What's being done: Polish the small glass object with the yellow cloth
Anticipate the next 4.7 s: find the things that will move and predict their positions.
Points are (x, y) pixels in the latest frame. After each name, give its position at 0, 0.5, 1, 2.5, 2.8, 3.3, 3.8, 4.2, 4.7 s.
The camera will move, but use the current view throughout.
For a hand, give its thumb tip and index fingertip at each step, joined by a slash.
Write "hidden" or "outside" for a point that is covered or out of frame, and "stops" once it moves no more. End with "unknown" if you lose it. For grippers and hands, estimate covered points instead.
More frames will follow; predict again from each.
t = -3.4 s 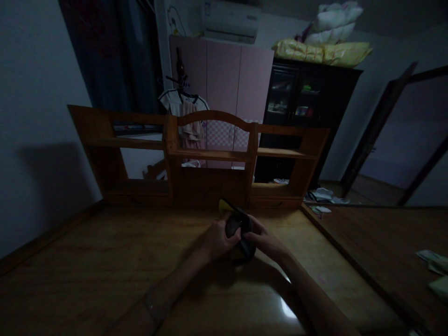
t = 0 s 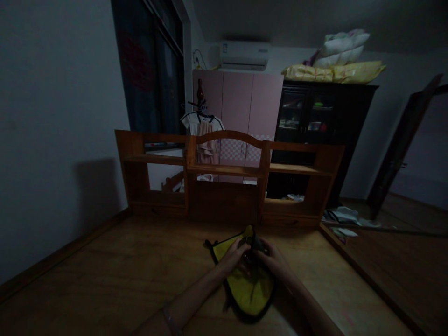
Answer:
yellow cloth with dark trim: (246, 277) (247, 270) (251, 272) (241, 270) (241, 270) (240, 270) (238, 271) (240, 269) (242, 266)
right hand: (254, 250)/(253, 240) (265, 239)/(258, 230) (264, 244)/(260, 237) (265, 257)/(259, 242) (267, 243)/(262, 237) (260, 247)/(261, 235) (257, 248)/(252, 251) (257, 253)/(251, 247) (258, 251)/(254, 247)

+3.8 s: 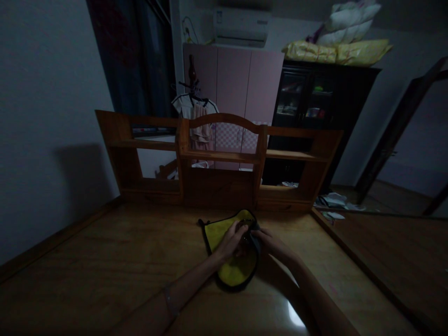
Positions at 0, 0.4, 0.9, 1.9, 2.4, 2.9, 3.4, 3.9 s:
right hand: (253, 231)/(248, 234) (252, 236)/(247, 230) (254, 234)/(249, 230) (254, 237)/(249, 227) (253, 234)/(247, 228) (255, 230)/(252, 224) (255, 234)/(250, 225) (256, 233)/(254, 230)

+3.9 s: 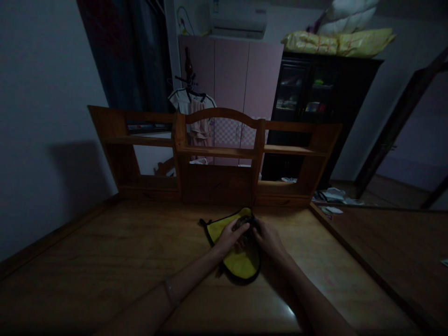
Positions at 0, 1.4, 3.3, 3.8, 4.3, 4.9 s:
small glass object: (244, 227) (244, 227) (237, 233) (238, 230) (240, 227) (243, 229)
yellow cloth with dark trim: (237, 248) (244, 248) (247, 240) (246, 242) stops
right hand: (254, 228)/(251, 225) (256, 226)/(255, 224) (184, 297)/(174, 260) (179, 279)/(177, 268) (254, 213)/(250, 211) (253, 231)/(250, 223)

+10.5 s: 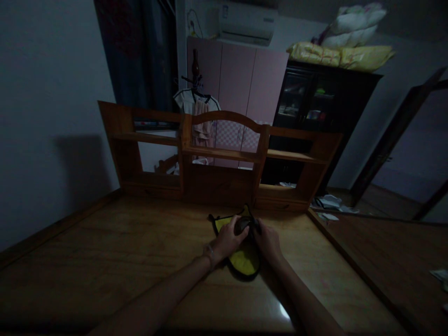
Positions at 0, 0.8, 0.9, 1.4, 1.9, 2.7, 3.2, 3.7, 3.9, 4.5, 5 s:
right hand: (254, 227)/(254, 223) (252, 230)/(252, 224) (253, 231)/(253, 223) (253, 230)/(253, 226) (253, 230)/(251, 225) (252, 232)/(252, 227) (253, 230)/(254, 232) (252, 230)/(253, 230) (252, 231)/(252, 227) (252, 231)/(252, 219) (253, 228)/(252, 221)

